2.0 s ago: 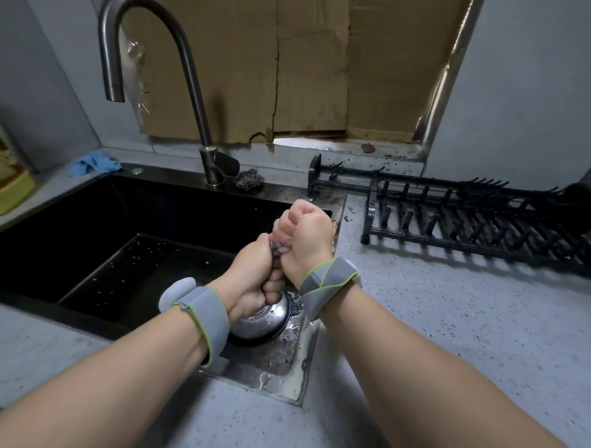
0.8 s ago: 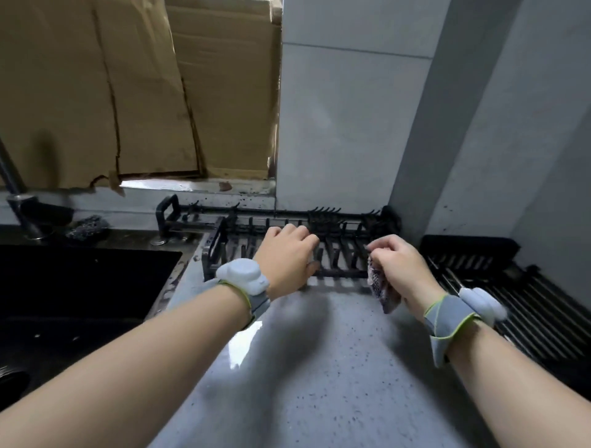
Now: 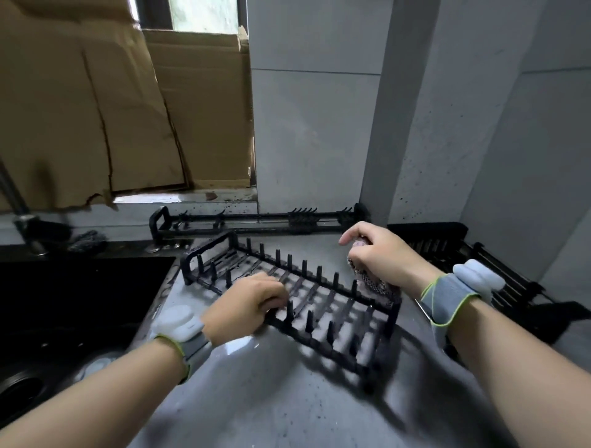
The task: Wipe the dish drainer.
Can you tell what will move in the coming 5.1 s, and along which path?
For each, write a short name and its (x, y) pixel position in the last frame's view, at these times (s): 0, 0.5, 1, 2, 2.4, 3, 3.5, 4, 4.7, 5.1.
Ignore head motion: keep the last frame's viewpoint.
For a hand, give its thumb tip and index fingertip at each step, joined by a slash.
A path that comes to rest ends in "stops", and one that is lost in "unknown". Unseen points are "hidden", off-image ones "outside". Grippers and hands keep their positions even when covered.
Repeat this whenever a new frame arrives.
black pegged dish drainer rack: (291, 300) (259, 329) (239, 351) (249, 350) (246, 347) (244, 350) (246, 354) stops
gray-pink dishcloth: (369, 271) (375, 336) (301, 375) (371, 343) (319, 380) (275, 393) (372, 363) (362, 387) (310, 419) (304, 415)
left hand: (279, 299)/(281, 307) (237, 302)/(233, 283) (269, 373)/(283, 364) (277, 390)/(284, 371) (276, 390)/(285, 367) (268, 392)/(285, 366) (277, 389)/(284, 376) (287, 374)/(283, 370) stops
right hand: (355, 253)/(341, 245) (361, 321)/(352, 290) (283, 395)/(285, 347) (385, 339)/(357, 328) (330, 390)/(307, 372) outside (367, 351)/(356, 339) (353, 404)/(354, 367) outside/(287, 412) (307, 435)/(299, 421)

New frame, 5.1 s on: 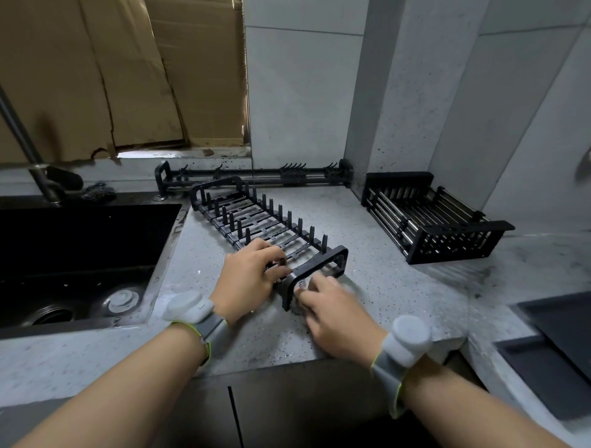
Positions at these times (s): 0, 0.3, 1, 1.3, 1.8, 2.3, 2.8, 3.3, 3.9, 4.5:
black pegged dish drainer rack: (265, 234) (265, 233) (279, 241) (277, 247) (278, 254) (274, 257) stops
gray-pink dishcloth: (303, 290) (335, 275) (358, 266) (372, 262) (372, 237) (373, 254) (364, 265) (368, 245) (365, 254) (364, 262)
left hand: (289, 266)/(287, 263) (289, 266)/(286, 264) (350, 272)/(342, 260) (296, 257)/(281, 244) (291, 262)/(277, 262) (298, 272)/(283, 264) (301, 272)/(282, 263) (305, 279)/(281, 265) (303, 281)/(284, 262) (304, 280)/(288, 259)
right hand: (305, 300)/(299, 296) (342, 281)/(336, 268) (361, 273)/(355, 256) (373, 266)/(362, 255) (391, 244)/(367, 231) (385, 268)/(376, 249) (376, 270)/(367, 266) (369, 254)/(382, 243) (373, 258)/(369, 261) (372, 267)/(360, 261)

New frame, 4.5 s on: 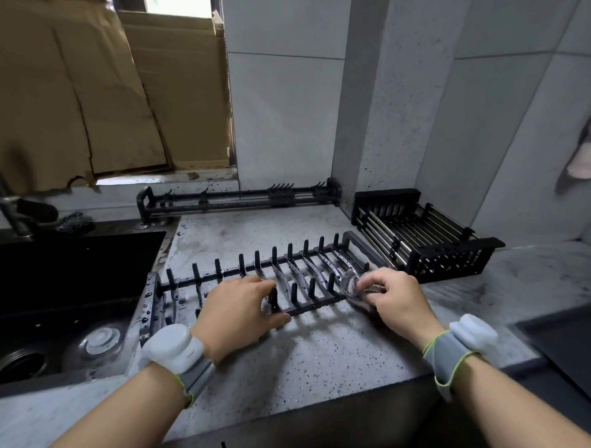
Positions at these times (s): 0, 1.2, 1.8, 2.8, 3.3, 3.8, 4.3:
gray-pink dishcloth: (359, 289) (354, 294) (336, 298) (326, 292) (319, 302) (306, 299) (313, 305)
right hand: (368, 293)/(355, 288) (372, 298)/(360, 287) (350, 296)/(347, 285) (339, 302)/(328, 288) (332, 295)/(316, 282) (322, 298)/(311, 290) (327, 305)/(312, 292)

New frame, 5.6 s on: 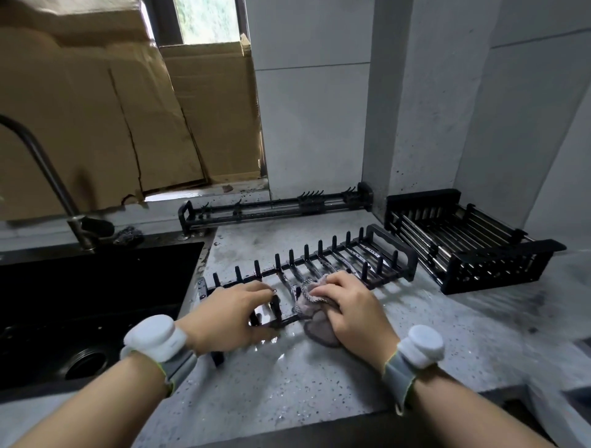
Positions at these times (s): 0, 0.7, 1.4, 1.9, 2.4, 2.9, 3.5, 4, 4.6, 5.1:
black pegged dish drainer rack: (307, 282) (301, 282) (300, 284) (297, 280) (297, 281) (296, 282) (297, 282) (289, 285) (285, 273) (282, 274)
gray-pink dishcloth: (317, 309) (323, 307) (319, 313) (314, 322) (321, 316) (290, 319) (292, 323) (323, 330) (308, 329) (305, 331)
left hand: (280, 332)/(274, 304) (301, 325)/(288, 314) (296, 324)/(287, 314) (291, 322)/(284, 311) (292, 320)/(288, 309) (290, 330)/(287, 305) (273, 332)/(268, 315) (275, 307)/(268, 330) (275, 330)/(271, 322) (277, 329)/(269, 328)
right hand: (327, 304)/(312, 294) (333, 297)/(320, 290) (333, 308)/(317, 306) (313, 298)/(311, 300) (330, 289)/(327, 282) (300, 323)/(289, 309) (302, 317)/(293, 310) (330, 305)/(311, 298) (308, 308)/(297, 303) (298, 343)/(296, 312)

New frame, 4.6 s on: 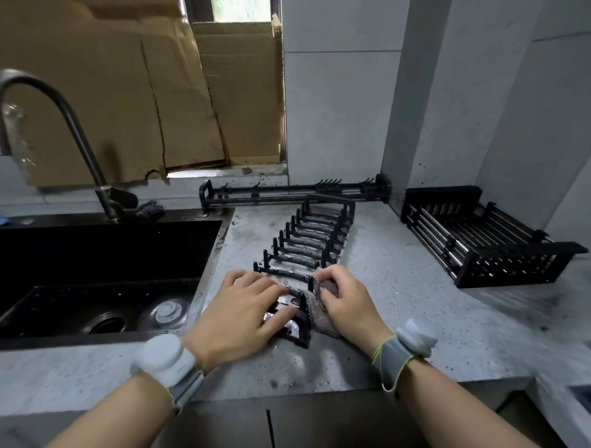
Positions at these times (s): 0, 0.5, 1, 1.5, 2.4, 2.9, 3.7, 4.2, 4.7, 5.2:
black pegged dish drainer rack: (305, 251) (302, 252) (306, 258) (308, 255) (301, 257) (307, 245) (310, 245) (316, 253) (327, 254) (327, 254)
gray-pink dishcloth: (322, 307) (320, 307) (323, 325) (322, 317) (331, 329) (368, 284) (314, 289) (375, 286) (383, 293) (355, 302)
left hand: (292, 303)/(287, 297) (295, 302)/(285, 302) (293, 309)/(280, 307) (294, 308)/(280, 309) (293, 310)/(280, 310) (349, 294)/(329, 287) (299, 306)/(292, 281) (350, 316)/(338, 298) (324, 280)/(327, 252) (332, 284)/(332, 259)
right hand: (323, 287)/(313, 282) (312, 318)/(311, 290) (328, 318)/(311, 315) (323, 296)/(321, 297) (329, 326)/(324, 327) (368, 266)/(363, 255) (303, 304)/(301, 292) (385, 290)/(377, 279) (388, 291)/(386, 284) (362, 309)/(360, 296)

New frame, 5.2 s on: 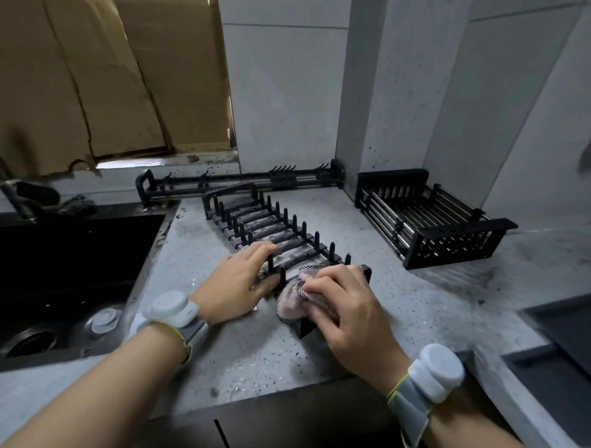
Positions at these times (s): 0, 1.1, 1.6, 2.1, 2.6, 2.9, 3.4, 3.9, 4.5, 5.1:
black pegged dish drainer rack: (275, 245) (276, 248) (278, 249) (278, 250) (274, 252) (266, 258) (271, 275) (260, 279) stops
gray-pink dishcloth: (301, 295) (347, 302) (328, 318) (330, 337) (356, 275) (345, 289) (386, 274) (370, 249) (371, 265) (368, 267)
left hand: (281, 276)/(281, 250) (291, 283)/(287, 287) (291, 282)/(287, 290) (292, 284)/(286, 290) (304, 283)/(298, 287) (322, 288)/(304, 295) (296, 277)/(289, 255) (272, 287)/(262, 290) (287, 294)/(268, 283) (288, 310)/(261, 288)
right hand: (309, 301)/(306, 288) (359, 298)/(356, 289) (330, 334)/(323, 309) (336, 351)/(318, 347) (365, 269)/(341, 270) (336, 293)/(343, 292) (396, 293)/(374, 283) (391, 259)/(364, 255) (380, 281)/(376, 271) (378, 279)/(370, 269)

